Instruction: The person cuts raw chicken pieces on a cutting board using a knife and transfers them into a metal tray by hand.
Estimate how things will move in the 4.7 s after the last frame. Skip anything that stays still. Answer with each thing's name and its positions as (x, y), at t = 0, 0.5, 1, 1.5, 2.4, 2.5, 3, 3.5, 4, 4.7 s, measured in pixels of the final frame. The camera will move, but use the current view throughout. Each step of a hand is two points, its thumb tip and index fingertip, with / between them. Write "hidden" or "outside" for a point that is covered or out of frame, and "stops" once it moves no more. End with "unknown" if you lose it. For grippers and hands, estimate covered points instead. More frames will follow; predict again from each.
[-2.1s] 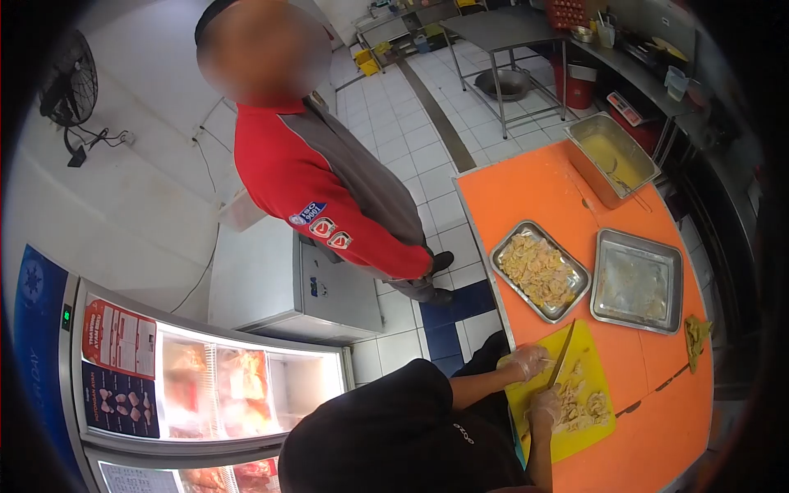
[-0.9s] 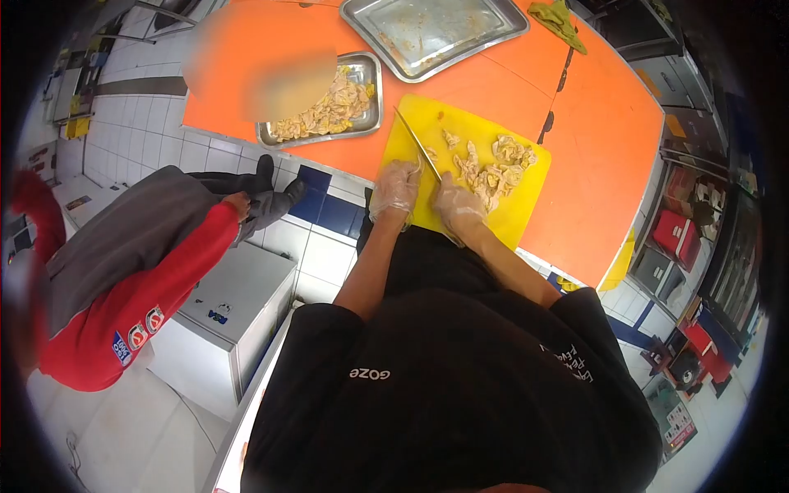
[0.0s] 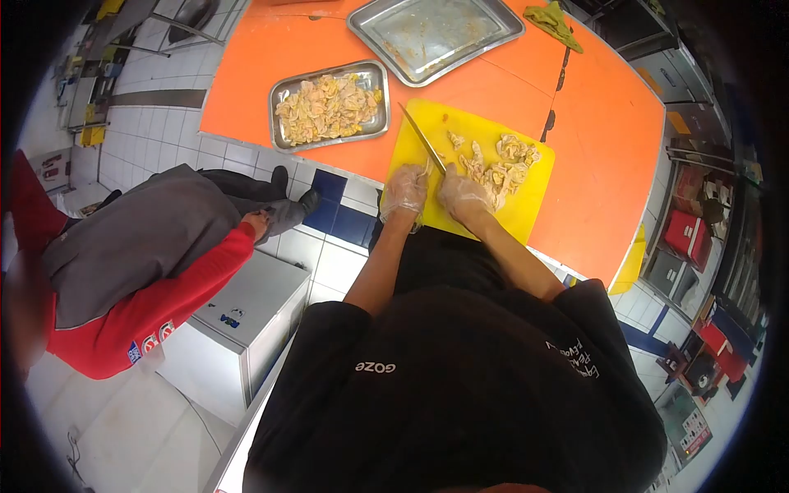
large knife with yellow handle: (438, 161) (466, 201) (468, 190) (458, 197) (447, 186) (448, 187) (450, 189) (447, 183) (467, 184) (451, 191)
left hand: (423, 175)/(421, 172) (416, 169)/(415, 168) (430, 162)/(425, 165) (423, 169)/(420, 165) (424, 168)/(421, 171) (424, 168)/(420, 171) (423, 171)/(419, 171) (422, 169)/(419, 168) (418, 167)/(415, 168) (408, 172)/(405, 169)
right hand: (450, 183)/(454, 181) (481, 228)/(486, 223) (481, 216)/(487, 214) (472, 221)/(478, 217) (460, 211)/(465, 202) (461, 213)/(465, 202) (461, 211)/(466, 205) (461, 210)/(466, 200) (472, 201)/(481, 198) (463, 212)/(470, 201)

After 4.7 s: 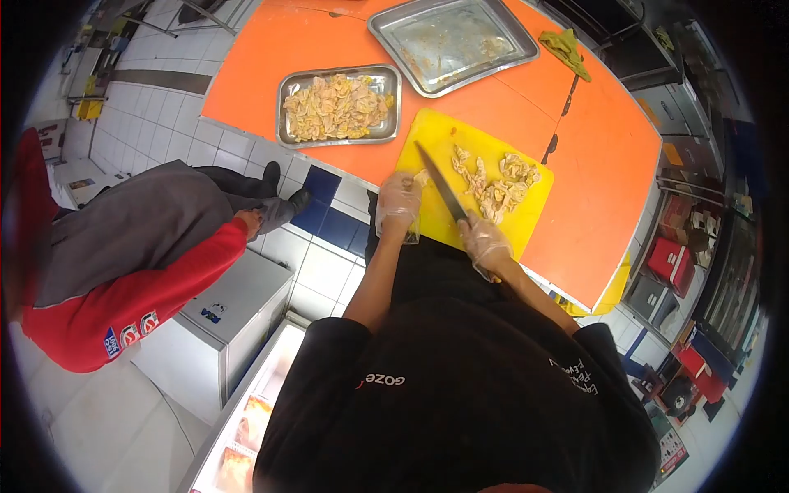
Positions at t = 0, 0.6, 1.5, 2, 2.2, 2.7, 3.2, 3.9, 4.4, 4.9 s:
large knife with yellow handle: (452, 205) (497, 135) (473, 162) (456, 177) (456, 182) (468, 199) (462, 206) (454, 214) (445, 205) (454, 215)
left hand: (412, 181)/(409, 178) (341, 149)/(397, 124) (408, 157)/(419, 143) (426, 181)/(425, 171) (426, 174)/(423, 170) (426, 181)/(423, 173) (419, 181)/(411, 173) (419, 184)/(416, 183) stops
right hand: (463, 226)/(470, 216) (492, 155)/(479, 132) (464, 173)/(461, 167) (451, 198)/(452, 194) (451, 205)/(454, 200) (473, 216)/(479, 217) (474, 226)/(482, 227) (470, 239)/(477, 238) (460, 231)/(463, 228) (471, 238)/(472, 231)

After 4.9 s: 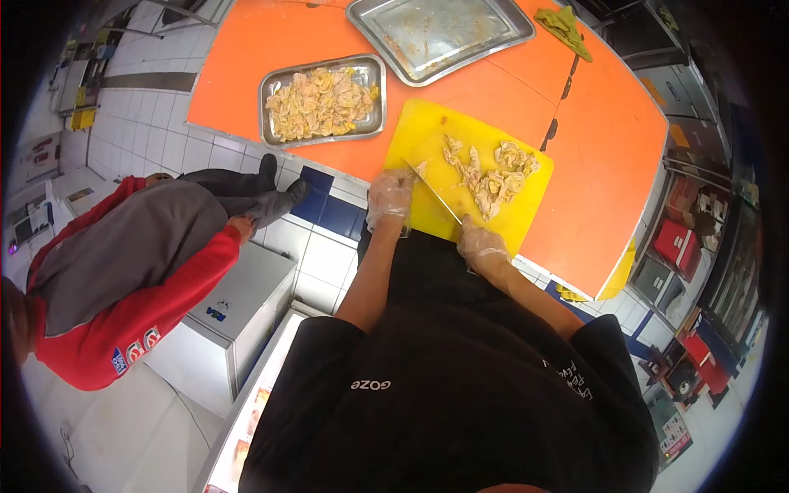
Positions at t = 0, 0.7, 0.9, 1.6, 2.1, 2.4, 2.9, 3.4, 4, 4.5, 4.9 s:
large knife with yellow handle: (448, 208) (430, 185) (442, 197) (442, 196) (434, 195) (432, 190) (446, 210) (482, 194) (484, 225) (489, 219) (498, 228)
raw chicken piece: (415, 173) (416, 171) (416, 172) (412, 168) (410, 166) (411, 164) (410, 163) (419, 151) (441, 154) (343, 95) hidden
left hand: (411, 178)/(406, 175) (413, 181)/(410, 178) (411, 181)/(408, 179) (408, 175)/(405, 167) (406, 171)/(404, 167) (408, 170)/(406, 166) (404, 165)/(402, 166) (423, 163)/(415, 150) (439, 164)/(437, 154) (367, 110)/(361, 92) (444, 160)/(455, 147)
right hand: (465, 233)/(467, 225) (446, 214)/(450, 204) (459, 225)/(462, 217) (456, 220)/(464, 216) (445, 218)/(450, 214) (444, 217)/(448, 211) (459, 234)/(466, 229) (483, 213)/(492, 213) (490, 242)/(500, 242) (495, 241)/(504, 241) (502, 244)/(509, 247)

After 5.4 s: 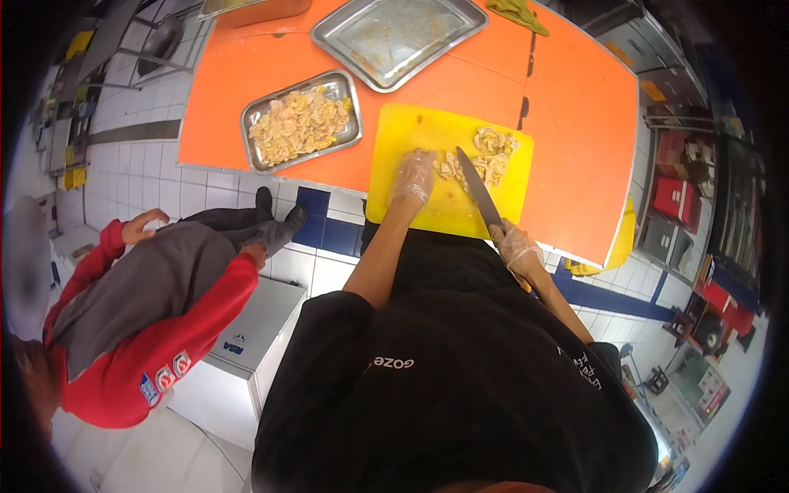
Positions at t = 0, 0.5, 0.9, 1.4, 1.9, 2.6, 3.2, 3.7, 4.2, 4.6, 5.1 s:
large knife with yellow handle: (488, 212) (484, 209) (493, 211) (490, 211) (492, 209) (518, 216) (501, 214) (495, 207) (498, 204) (475, 202) (442, 170)
small bunch of cut chicken: (432, 160) (325, 115) hidden hidden hidden hidden hidden hidden hidden hidden hidden
small bunch of cut chicken: (454, 170) (454, 170) (461, 165) (455, 169) (390, 130) hidden hidden hidden hidden hidden hidden
raw chicken strip: hidden hidden hidden (496, 170) (496, 170) (489, 165) (459, 164) (421, 149) (441, 154) (431, 163) (432, 157)
left hand: (429, 162)/(431, 157) (341, 124)/(338, 113) (452, 167)/(448, 155) (439, 162)/(438, 154) (386, 130)/(386, 124) (485, 171)/(481, 156) (460, 159)/(448, 153) (413, 148)/(402, 140) (440, 150)/(433, 141) (416, 172)/(407, 166) (431, 163)/(430, 160)
right hand: (497, 230)/(501, 229) (492, 222)/(497, 222) (497, 225)/(502, 224) (497, 225)/(500, 220) (497, 224)/(500, 225) (519, 232)/(518, 231) (510, 229)/(510, 228) (503, 231)/(506, 236) (507, 222)/(510, 226) (483, 219)/(488, 221) (451, 192)/(458, 193)

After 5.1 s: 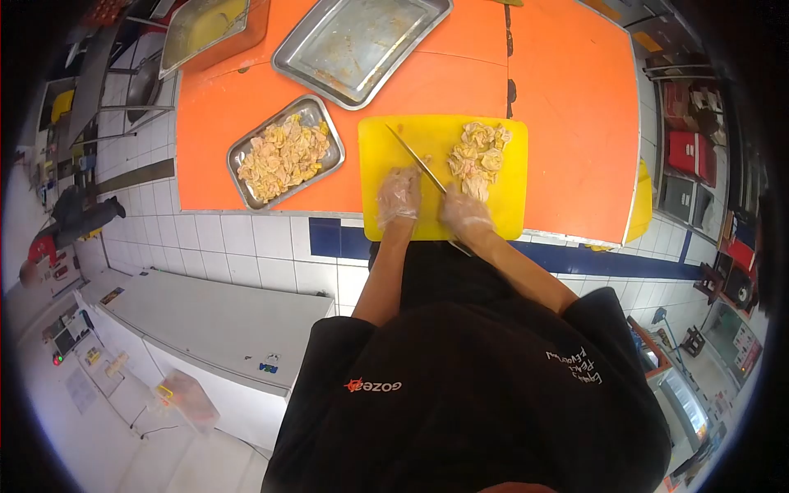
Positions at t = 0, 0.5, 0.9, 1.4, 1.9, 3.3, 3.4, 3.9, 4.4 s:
large knife with yellow handle: (433, 177) (424, 166) (457, 199) (411, 173) (414, 172) (443, 198) (425, 174) (450, 201) (452, 198)
raw chicken strip: (417, 169) (414, 176) (405, 181) (402, 179) (396, 187) (403, 183) (400, 183) (381, 182) (402, 177)
left hand: (418, 174)/(417, 170) (418, 176)/(417, 177) (401, 185)/(394, 178) (406, 185)/(403, 183) (405, 188)/(404, 189) (405, 182)/(403, 185) (402, 183)/(400, 186) (380, 172)/(376, 177) (399, 174)/(396, 180)
right hand: (445, 199)/(453, 198) (440, 191)/(447, 185) (471, 224)/(479, 218) (427, 193)/(435, 189) (428, 195)/(435, 184) (456, 220)/(460, 206) (438, 205)/(441, 194) (466, 219)/(476, 213) (465, 215)/(474, 213)

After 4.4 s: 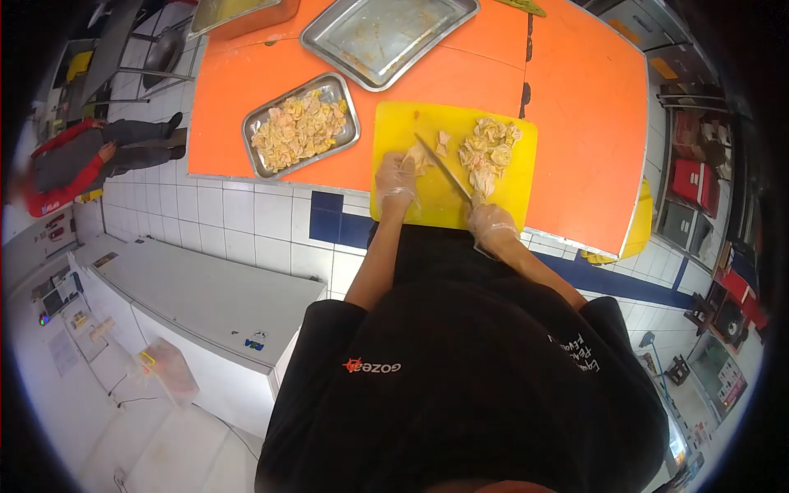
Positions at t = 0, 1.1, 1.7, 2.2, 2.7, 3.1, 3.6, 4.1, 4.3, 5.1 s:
large knife with yellow handle: (459, 186) (424, 160) (459, 197) (457, 177) (452, 193) (456, 183) (459, 178) (411, 146) (454, 189) (414, 147)
left hand: (411, 156)/(407, 162) (416, 168)/(413, 167) (414, 166)/(412, 163) (412, 165)/(403, 163) (406, 166)/(399, 171) (412, 157)/(407, 146) (409, 166)/(409, 159) (416, 168)/(414, 166) stops
right hand: (470, 204)/(479, 204) (442, 186)/(447, 182) (469, 213)/(476, 209) (469, 197)/(477, 195) (466, 209)/(474, 205) (469, 205)/(478, 197) (477, 203)/(481, 198) (432, 171)/(436, 165) (466, 205)/(470, 201) (434, 173)/(437, 171)

